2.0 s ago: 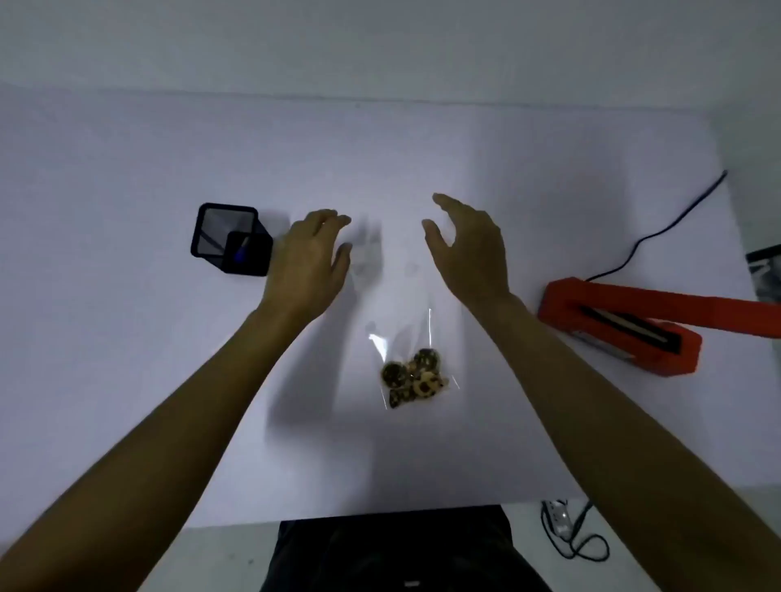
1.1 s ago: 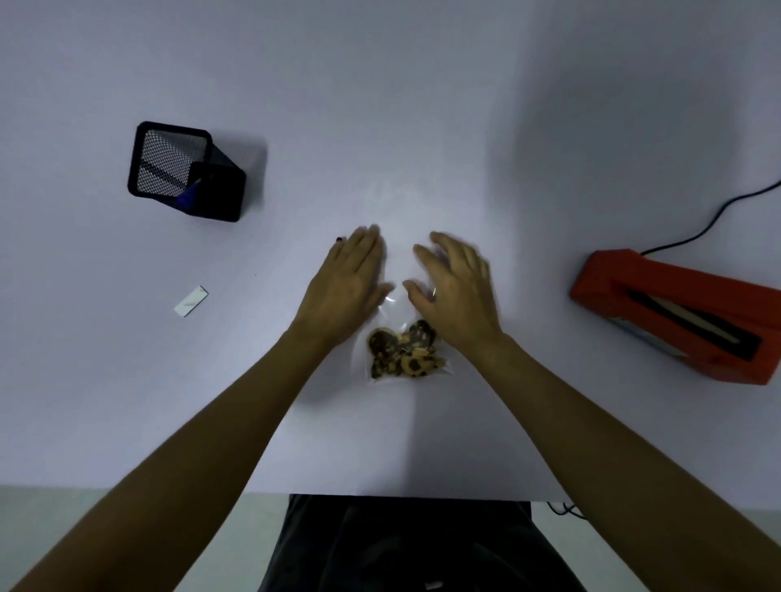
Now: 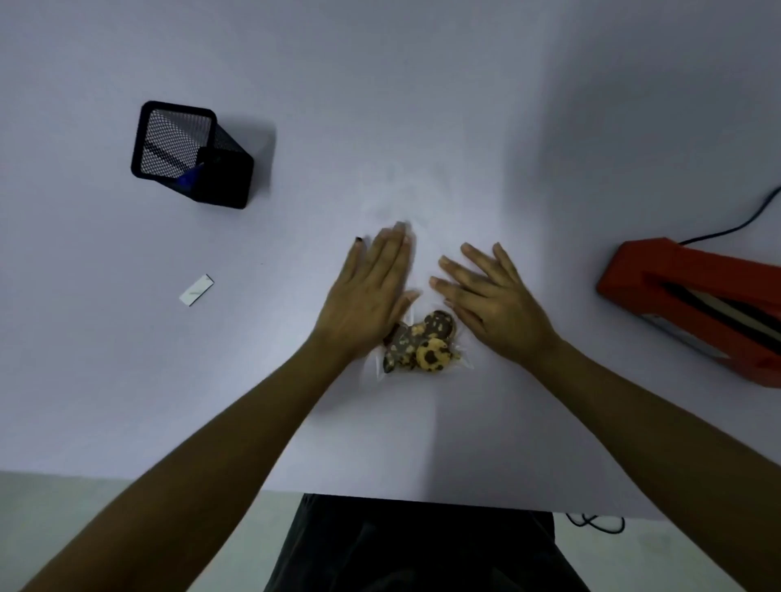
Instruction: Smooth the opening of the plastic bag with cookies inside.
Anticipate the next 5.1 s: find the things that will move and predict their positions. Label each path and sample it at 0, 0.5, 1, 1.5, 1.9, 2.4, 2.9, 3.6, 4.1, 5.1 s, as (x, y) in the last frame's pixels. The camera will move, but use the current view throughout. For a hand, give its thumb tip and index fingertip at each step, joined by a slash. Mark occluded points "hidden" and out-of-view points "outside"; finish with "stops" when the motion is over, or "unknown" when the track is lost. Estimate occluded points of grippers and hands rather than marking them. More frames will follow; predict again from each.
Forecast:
clear plastic bag of cookies: (421, 286) (417, 285) (420, 286) (401, 287) (412, 280) (422, 276) stops
left hand: (416, 289)/(406, 236) (381, 273)/(356, 212) (407, 268)/(407, 220) (396, 304)/(378, 205) (398, 305)/(378, 204) (419, 258)/(421, 200) (392, 176)/(387, 130) (421, 183)/(443, 147) (413, 190)/(427, 148) (406, 309)/(401, 220)
right hand: (452, 294)/(438, 274) (450, 294)/(438, 273) (450, 295)/(440, 273) (399, 264)/(416, 205) (441, 284)/(449, 212) (429, 287)/(451, 212) (430, 289)/(452, 214) (431, 289)/(455, 215) (430, 288)/(453, 215) (428, 296)/(465, 206)

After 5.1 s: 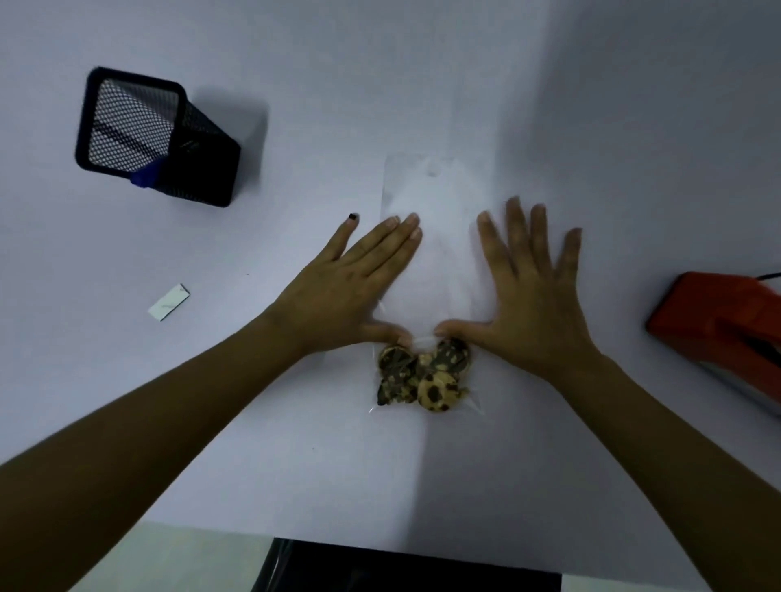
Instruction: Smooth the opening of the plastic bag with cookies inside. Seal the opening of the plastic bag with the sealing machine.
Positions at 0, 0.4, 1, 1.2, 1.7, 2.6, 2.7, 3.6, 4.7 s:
clear plastic bag of cookies: (427, 299) (428, 300) (432, 299) (429, 301) (423, 304) (430, 310) (434, 310) (441, 312) (728, 530)
left hand: (412, 337)/(411, 229) (413, 338)/(410, 229) (414, 339)/(412, 229) (411, 336)/(409, 230) (413, 337)/(411, 230) (408, 279)/(359, 240) (411, 269)/(376, 252) (404, 260)/(416, 260) (739, 472)/(741, 489)
right hand: (439, 323)/(489, 216) (465, 297)/(498, 209) (465, 202)/(466, 143) (408, 214)/(388, 173) (436, 285)/(463, 215) (469, 318)/(533, 218) (470, 318)/(536, 217) (486, 278)/(477, 264) outside

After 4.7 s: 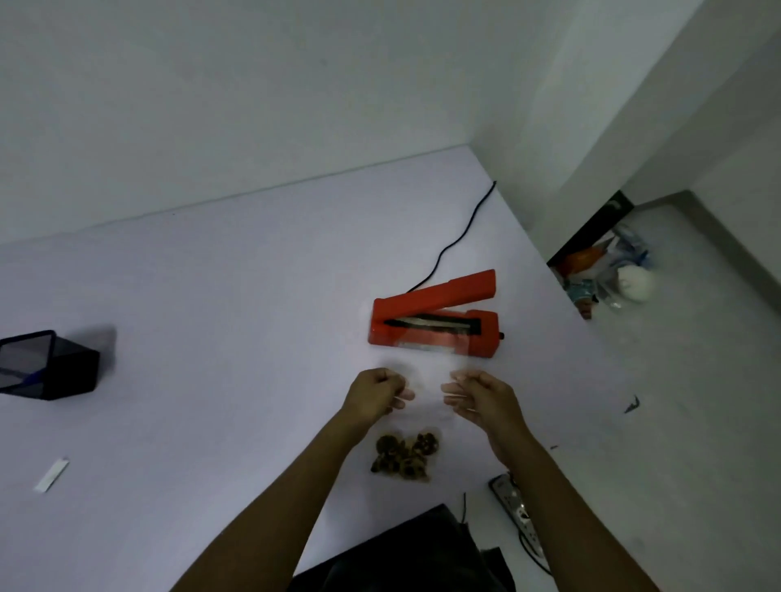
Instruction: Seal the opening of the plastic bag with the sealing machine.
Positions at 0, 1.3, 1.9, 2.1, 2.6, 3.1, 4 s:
clear plastic bag of cookies: (417, 413) (431, 395) (430, 396) (429, 396) (430, 396) (431, 399) (430, 413)
red heat sealing machine: (436, 314) (436, 314) (431, 321) (429, 323) (430, 328) stops
left hand: (399, 380)/(408, 388) (413, 337)/(411, 354) (413, 336)/(412, 353) (412, 336)/(412, 354) (416, 335)/(413, 354) (415, 336)/(413, 355) (412, 415)/(405, 414)
right hand: (459, 380)/(451, 380) (517, 290)/(505, 313) (497, 269)/(499, 287) (500, 275)/(500, 294) (505, 294)/(502, 315) (500, 305)/(500, 329) (496, 309)/(504, 324)

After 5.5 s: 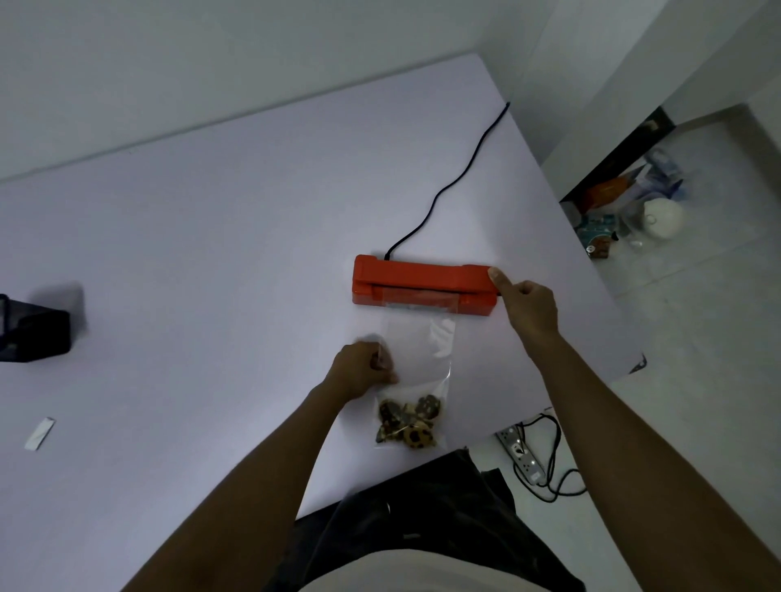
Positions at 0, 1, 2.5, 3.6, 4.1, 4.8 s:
clear plastic bag of cookies: (415, 376) (415, 375) (416, 363) (408, 341) (406, 346) (353, 362)
red heat sealing machine: (425, 284) (426, 283) (401, 276) (401, 276) (402, 275) (411, 276)
left hand: (396, 379)/(385, 369) (401, 364)/(384, 350) (373, 296)/(367, 254) (376, 290)/(372, 260) (376, 289)/(371, 259) (310, 370)/(348, 344)
right hand: (493, 268)/(505, 301) (499, 265)/(509, 303) (452, 302)/(449, 311) (433, 293)/(439, 294) (433, 296)/(437, 295) (397, 320)/(397, 317)

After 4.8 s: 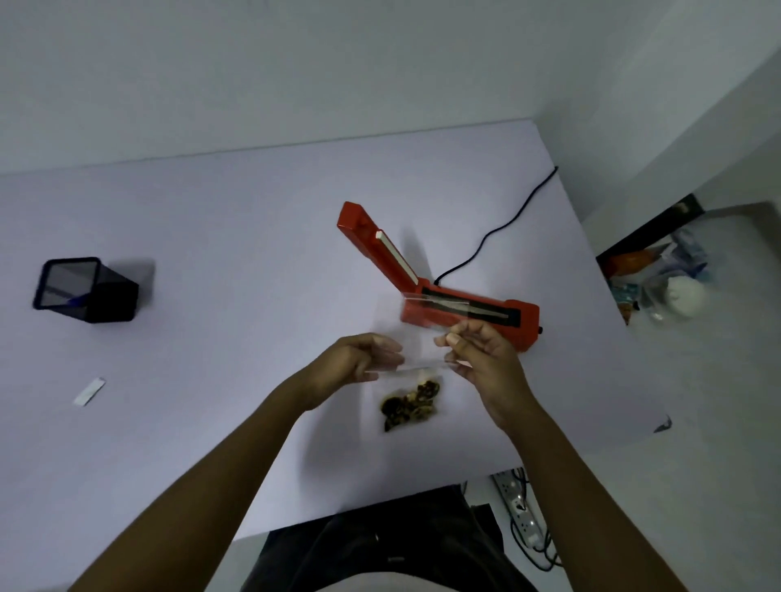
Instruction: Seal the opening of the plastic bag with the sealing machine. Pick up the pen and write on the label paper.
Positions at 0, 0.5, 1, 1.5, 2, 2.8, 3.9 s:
clear plastic bag of cookies: (411, 369) (335, 382) (273, 359) (269, 345) stops
blue pen: (76, 300) (76, 300) (76, 300) (76, 300) (76, 300) outside outside
left hand: (361, 373)/(398, 355) (300, 367)/(313, 368) (238, 324)/(240, 324) (225, 306)/(215, 298) (53, 337)/(44, 300) outside outside
right hand: (451, 340)/(453, 336) (363, 395)/(356, 381) (300, 386)/(301, 382) (292, 357)/(310, 328) (57, 314)/(73, 277) outside outside

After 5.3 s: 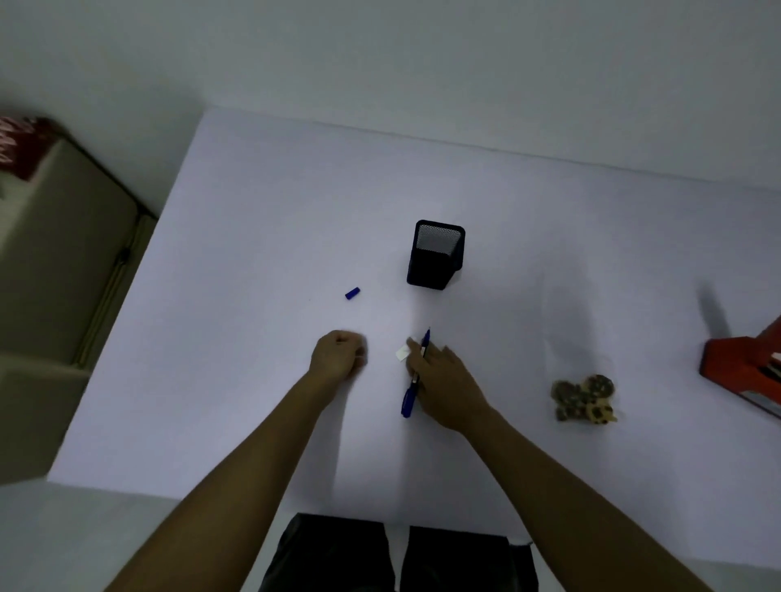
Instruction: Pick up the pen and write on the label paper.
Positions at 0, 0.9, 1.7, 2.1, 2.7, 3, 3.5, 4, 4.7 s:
blue pen: (416, 372) (446, 387) (448, 384) (446, 358) (473, 352) (472, 345) (449, 345) (451, 341) (458, 342)
small white label paper: (404, 352) hidden hidden hidden (452, 356) (453, 355) hidden hidden (431, 350)
left hand: (356, 343)/(365, 347) (442, 354)/(436, 344) (448, 343)/(448, 352) (433, 346)/(427, 324) (435, 354)/(450, 355) (438, 352)/(443, 357) (432, 344)/(430, 360) (430, 369)/(427, 354) (430, 366)/(429, 353)
right hand: (424, 388)/(412, 354) (451, 391)/(450, 349) (448, 398)/(445, 358) (442, 363)/(442, 360) (468, 353)/(477, 362) (470, 360)/(465, 352) (450, 370)/(445, 355) (433, 347)/(449, 348) (428, 321)/(441, 336)

